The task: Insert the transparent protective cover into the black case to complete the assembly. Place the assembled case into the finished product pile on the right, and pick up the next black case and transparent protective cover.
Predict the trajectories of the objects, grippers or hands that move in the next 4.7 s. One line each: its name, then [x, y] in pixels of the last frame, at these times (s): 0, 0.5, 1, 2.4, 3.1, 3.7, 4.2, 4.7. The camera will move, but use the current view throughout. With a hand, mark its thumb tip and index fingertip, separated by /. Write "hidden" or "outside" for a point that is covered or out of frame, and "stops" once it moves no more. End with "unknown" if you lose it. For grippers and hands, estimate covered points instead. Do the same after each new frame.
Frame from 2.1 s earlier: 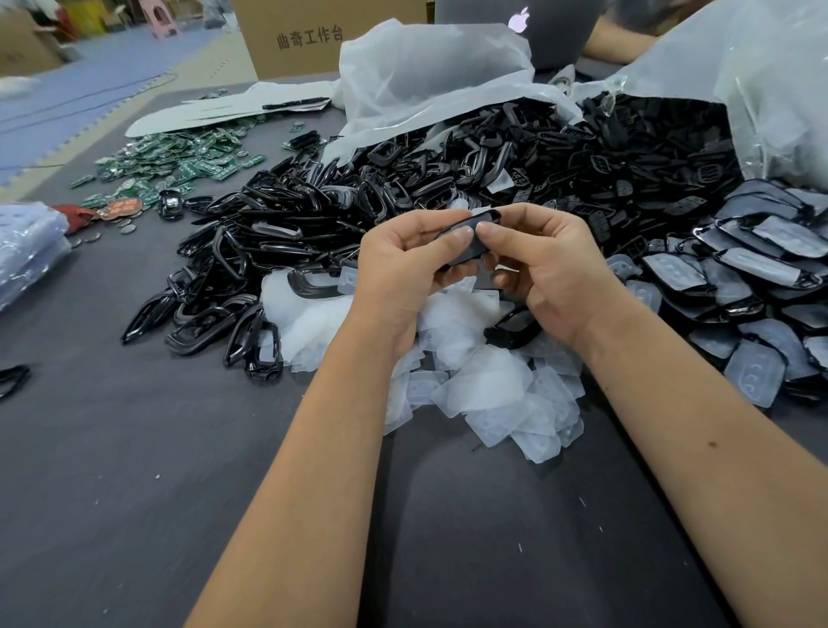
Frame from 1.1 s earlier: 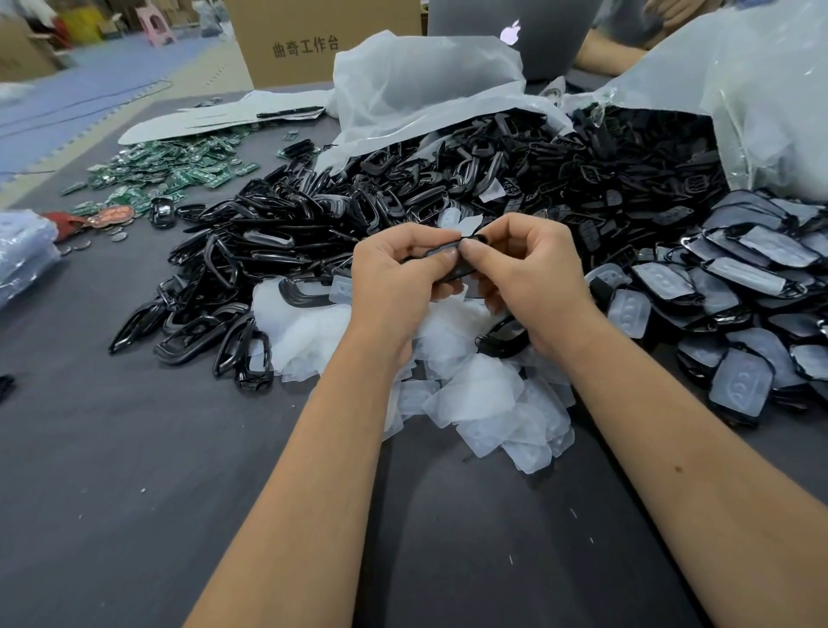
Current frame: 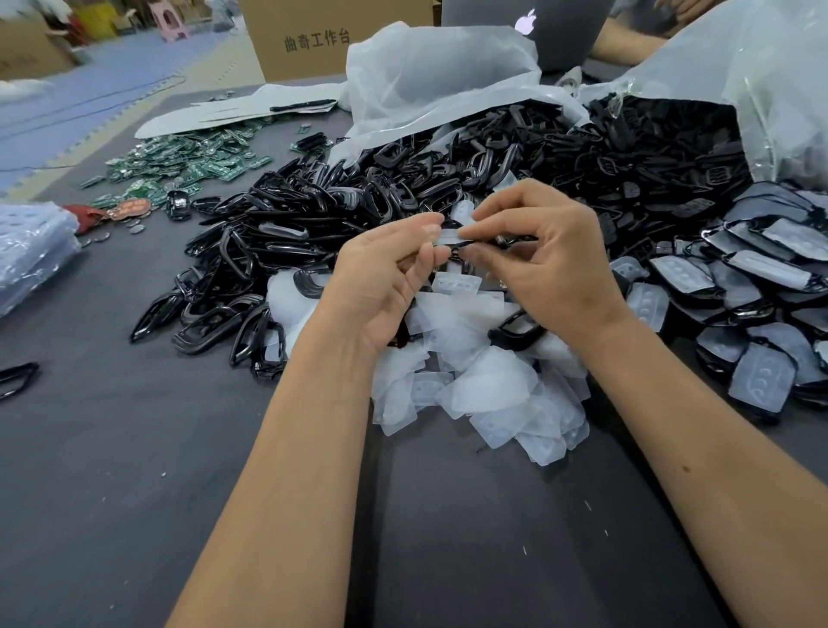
black key fob case: [463, 241] [459, 219] [455, 223] hidden hidden hidden hidden hidden
black key fob case: hidden hidden hidden hidden hidden hidden [414, 266] [419, 235]
left hand: [433, 229]/[439, 224] [439, 219]/[449, 213] [432, 222]/[444, 220] [697, 277]/[699, 275] [497, 255]/[515, 240] [454, 174]/[434, 224] [401, 207]/[398, 238] [432, 205]/[434, 204]
right hand: [465, 253]/[465, 234] [486, 228]/[477, 227] [479, 249]/[478, 222] [758, 239]/[696, 263] [580, 247]/[553, 250] [534, 253]/[519, 246] [504, 236]/[523, 239] [512, 228]/[528, 242]

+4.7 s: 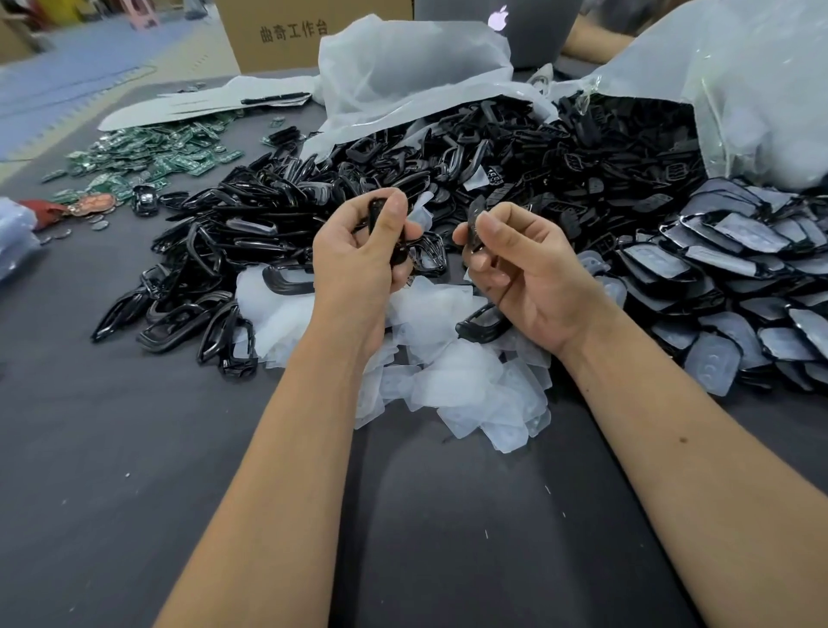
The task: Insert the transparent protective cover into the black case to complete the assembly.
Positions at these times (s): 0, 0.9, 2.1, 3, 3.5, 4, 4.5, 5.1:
black key fob case: [387, 230] [417, 232] [449, 244] [469, 223] [475, 223] [458, 239] [424, 240] [423, 240]
black button insert: [475, 224] [475, 227] [459, 242] [472, 228] [476, 224] [459, 239] [427, 240] [427, 239]
translucent protective cover: [487, 272] [487, 272] [487, 272] [487, 272] [487, 272] [487, 272] [480, 274] [467, 222]
left hand: [399, 200]/[402, 199] [418, 247]/[403, 211] [431, 239]/[450, 227] [455, 238]/[459, 221] [449, 225]/[467, 234] [451, 249]/[453, 230] [414, 246]/[421, 223] [414, 251]/[420, 223]
right hand: [476, 224]/[491, 237] [475, 236]/[482, 224] [463, 221]/[478, 235] [475, 223]/[485, 229] [490, 212]/[494, 199] [467, 231]/[488, 228] [456, 270]/[475, 254] [479, 218]/[480, 212]

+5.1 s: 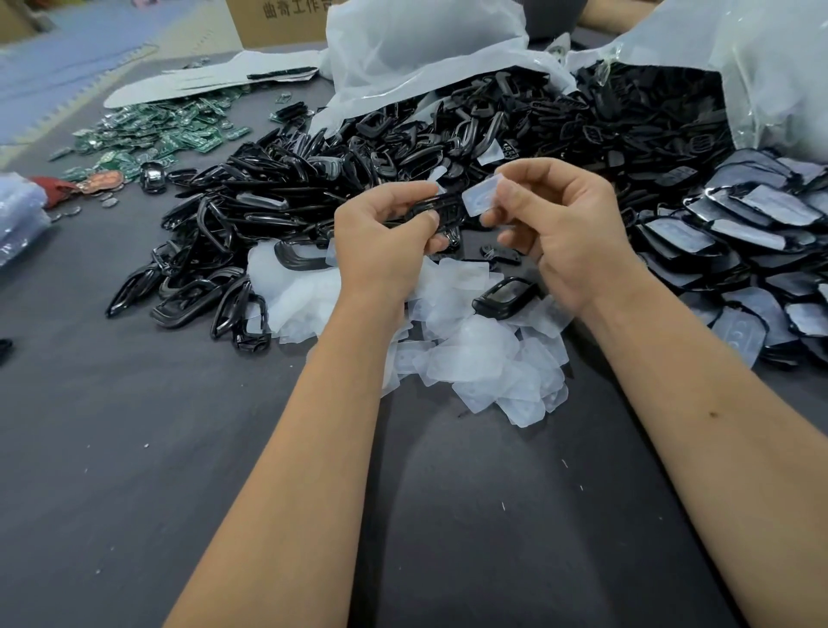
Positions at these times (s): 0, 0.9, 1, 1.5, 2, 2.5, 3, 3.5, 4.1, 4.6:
black key fob case: [437, 214] [441, 215] [444, 216] [453, 217] [458, 214] [460, 213] [462, 216] [474, 211] [464, 221] [458, 223]
translucent protective cover: [483, 195] [468, 201] [460, 207] [457, 215] [460, 210] [462, 209] [465, 211] [476, 206] [467, 218] [461, 220]
left hand: [428, 225]/[435, 195] [432, 222]/[447, 195] [426, 216]/[452, 198] [427, 203]/[458, 195] [449, 219]/[459, 194] [449, 217]/[461, 194] [454, 221]/[465, 194] [459, 223]/[471, 194] [452, 227]/[465, 205] [445, 224]/[462, 206]
right hand: [497, 189]/[498, 183] [477, 200]/[486, 199] [472, 205]/[480, 206] [471, 200]/[487, 207] [470, 195]/[485, 207] [473, 192]/[491, 208] [468, 201]/[490, 214] [467, 213]/[478, 200] [485, 198]/[480, 204] [479, 206]/[478, 204]

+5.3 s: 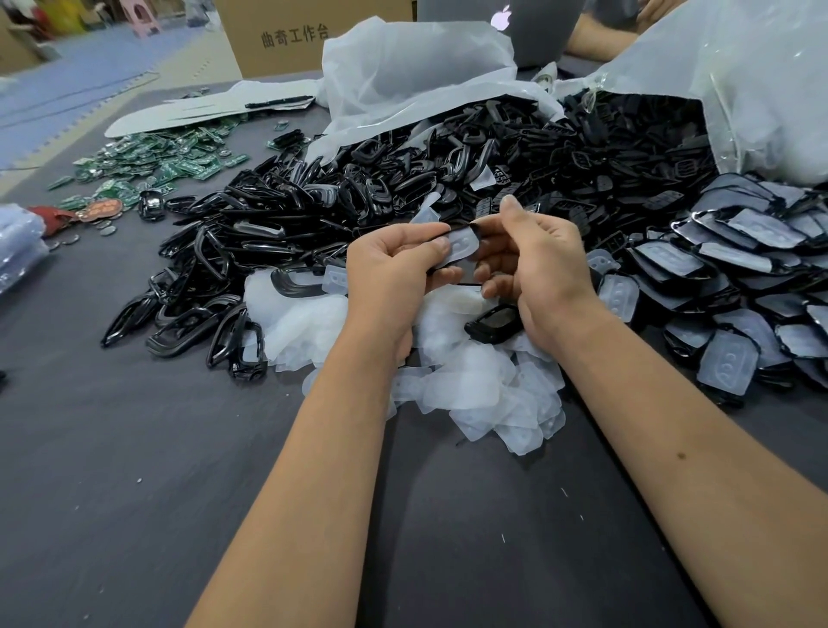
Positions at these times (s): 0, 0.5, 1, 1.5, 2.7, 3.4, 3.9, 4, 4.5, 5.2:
black key fob case: [455, 245] [460, 250] [466, 243] [458, 243] [456, 243] [462, 242] [457, 250] [458, 251] [447, 252] [440, 219]
left hand: [444, 250]/[448, 238] [443, 253]/[457, 238] [446, 252]/[465, 228] [438, 247]/[445, 231] [452, 253]/[451, 241] [452, 251]/[451, 238] [455, 250]/[448, 246] [456, 250]/[447, 242] [447, 259]/[440, 239] [419, 216]/[425, 215]
right hand: [503, 201]/[473, 236] [461, 242]/[463, 233] [470, 234]/[466, 227] [475, 230]/[458, 228] [476, 228]/[480, 228] [477, 233]/[478, 224] [479, 233]/[476, 237] [481, 230]/[476, 239] [478, 231]/[474, 228] [452, 229]/[448, 234]

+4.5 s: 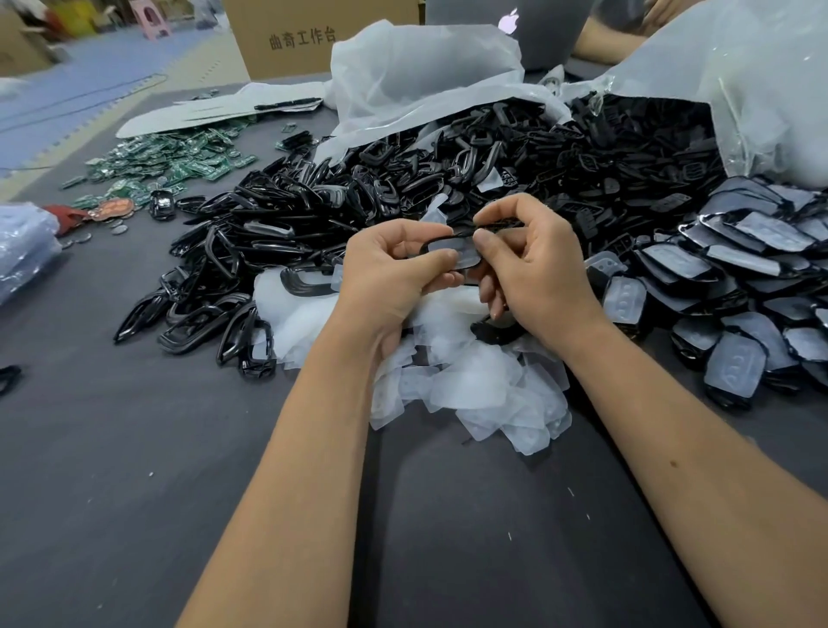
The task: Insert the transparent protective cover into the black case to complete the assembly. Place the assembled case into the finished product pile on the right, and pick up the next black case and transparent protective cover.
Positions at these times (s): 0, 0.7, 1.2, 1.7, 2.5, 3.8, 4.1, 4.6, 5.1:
black key fob case: [454, 253] [448, 221] [445, 225] [441, 235] [605, 242] hidden hidden hidden hidden
solid black shell: hidden hidden hidden hidden hidden hidden hidden [384, 224] [413, 213]
black button insert: hidden hidden hidden hidden hidden hidden [480, 236] [499, 235] [498, 234]
left hand: [454, 260]/[448, 240] [427, 217]/[433, 216] [427, 218]/[441, 224] [423, 223]/[432, 217] [569, 270]/[576, 260] [384, 247]/[375, 218] [384, 238]/[392, 230] [388, 222]/[371, 244] [398, 233]/[409, 216]
right hand: [486, 233]/[482, 229] [460, 230]/[456, 235] [464, 249]/[460, 215] [457, 259]/[462, 213] [635, 246]/[604, 234] [474, 247]/[467, 224] [482, 240]/[474, 229] [490, 244]/[491, 226] [492, 249]/[491, 218]

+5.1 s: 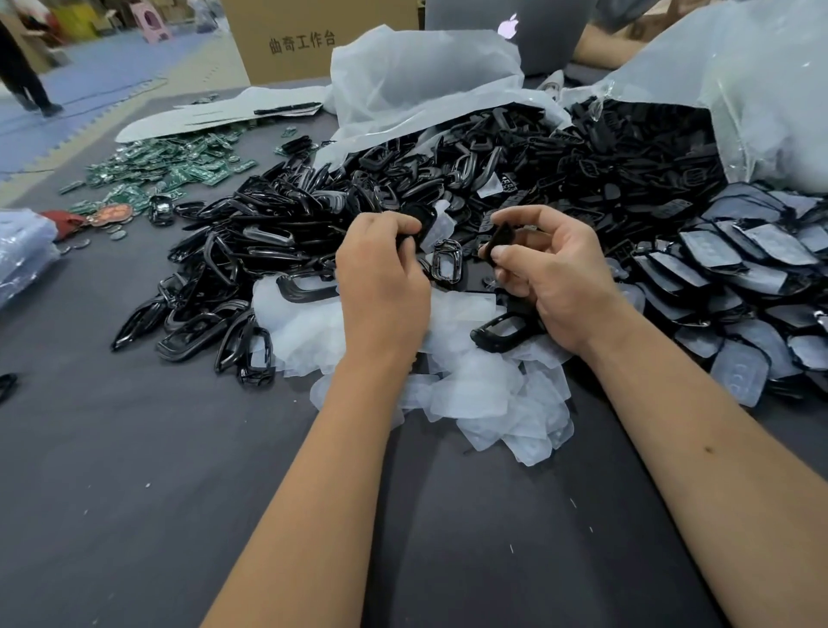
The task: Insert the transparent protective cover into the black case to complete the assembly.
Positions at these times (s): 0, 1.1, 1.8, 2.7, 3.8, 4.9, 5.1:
solid black shell: [414, 220] [437, 222] [331, 197] stops
black button insert: [499, 241] [501, 227] [493, 232] [491, 235] [467, 252] [454, 241] [416, 230]
black key fob case: hidden hidden [454, 264] [439, 234] [455, 253] [446, 242] [411, 230]
left hand: [399, 241]/[410, 223] [415, 245]/[414, 218] [463, 275]/[450, 268] [404, 217]/[430, 215] [425, 264]/[456, 244] [434, 255]/[440, 234] [405, 241]/[408, 221]
right hand: [493, 256]/[492, 225] [514, 218]/[517, 225] [506, 226]/[511, 235] [503, 220]/[510, 229] [480, 241]/[487, 250] [459, 251]/[493, 247] [442, 323]/[460, 315]

